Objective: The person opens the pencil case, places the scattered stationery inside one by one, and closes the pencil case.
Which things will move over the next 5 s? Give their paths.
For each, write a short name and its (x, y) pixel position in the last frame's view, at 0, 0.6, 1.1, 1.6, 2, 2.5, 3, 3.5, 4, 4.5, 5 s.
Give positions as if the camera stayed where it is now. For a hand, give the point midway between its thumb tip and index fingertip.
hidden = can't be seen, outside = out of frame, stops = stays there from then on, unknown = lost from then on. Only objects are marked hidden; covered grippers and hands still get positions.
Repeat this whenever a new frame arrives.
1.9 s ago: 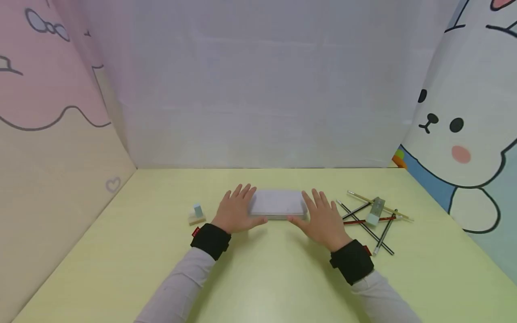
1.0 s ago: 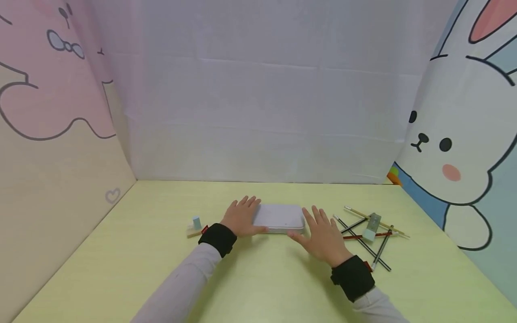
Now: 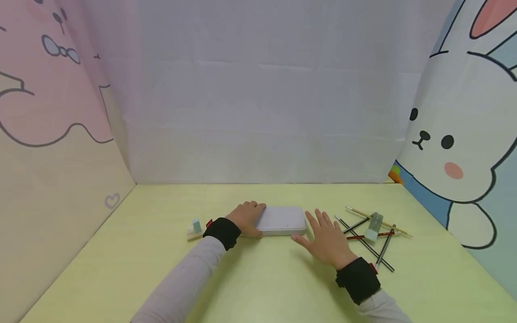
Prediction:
white pencil case: (279, 221) (279, 212) (280, 205) (275, 208) (273, 209) (274, 210) (278, 212) (282, 216) (283, 220) (287, 221) (288, 224)
left hand: (263, 220) (261, 213) (265, 212) (267, 212) (267, 213) (269, 216) (274, 219) (278, 222) (279, 226) (281, 230) (281, 231)
right hand: (301, 224) (303, 223) (303, 215) (295, 211) (294, 210) (291, 202) (295, 190) (295, 184) stops

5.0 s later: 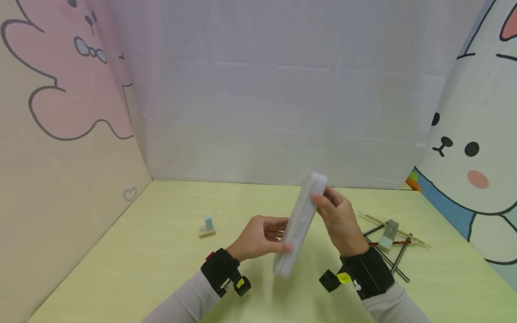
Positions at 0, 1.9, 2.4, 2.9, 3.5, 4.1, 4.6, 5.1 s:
white pencil case: (301, 225) hidden hidden (299, 216) (304, 208) (303, 208) (300, 208) (293, 212)

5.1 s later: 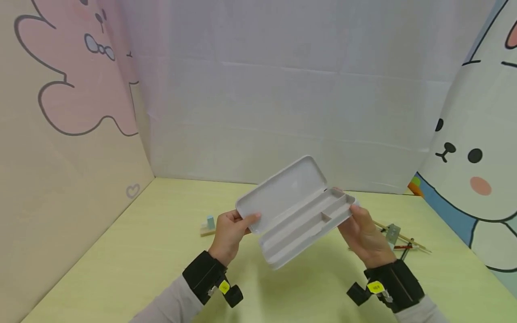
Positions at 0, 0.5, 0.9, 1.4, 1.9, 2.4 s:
white pencil case: (296, 213) (296, 236) (293, 244) (294, 231) stops
left hand: (257, 213) (258, 223) (260, 225) (266, 212) stops

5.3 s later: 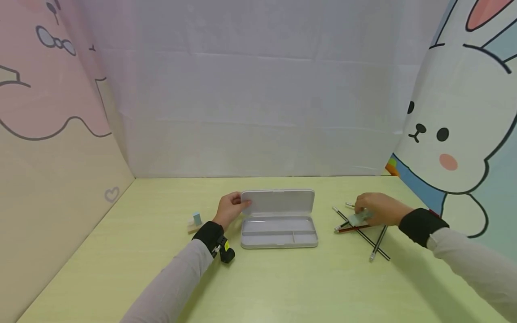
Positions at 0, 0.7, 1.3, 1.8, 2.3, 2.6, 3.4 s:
large green eraser in gray sleeve: (360, 217) (310, 219) (280, 227) (268, 234) (268, 235) (268, 235) (273, 239)
right hand: (359, 220) (313, 222) (285, 230) (270, 236) stops

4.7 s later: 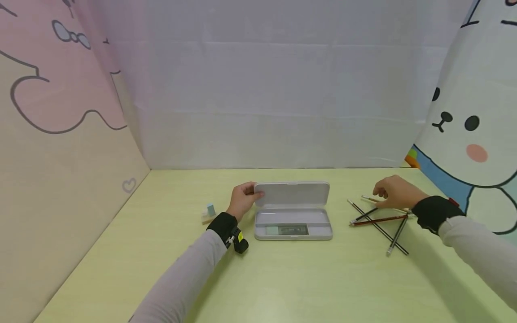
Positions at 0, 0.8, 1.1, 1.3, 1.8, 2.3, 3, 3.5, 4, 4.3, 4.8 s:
yellow pencil: (391, 206) (394, 207) (394, 203) (390, 201) (379, 201) (362, 208) (332, 213) (300, 215) (290, 215) stops

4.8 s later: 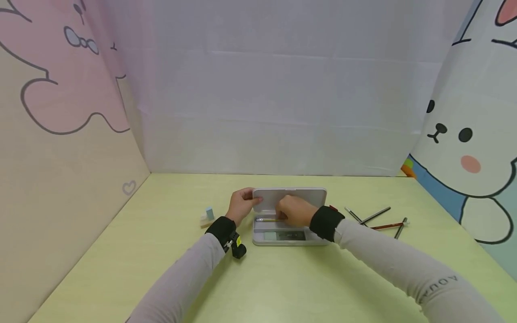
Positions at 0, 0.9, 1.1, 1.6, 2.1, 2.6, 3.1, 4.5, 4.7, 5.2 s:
black pencil: (372, 217) (372, 217) (372, 217) (372, 217) (360, 220) (358, 215) (332, 214) (285, 221) stops
right hand: (281, 218) (310, 220) (323, 221) (354, 219) (366, 220) (361, 218) (334, 218) (285, 219) (286, 219) (300, 219)

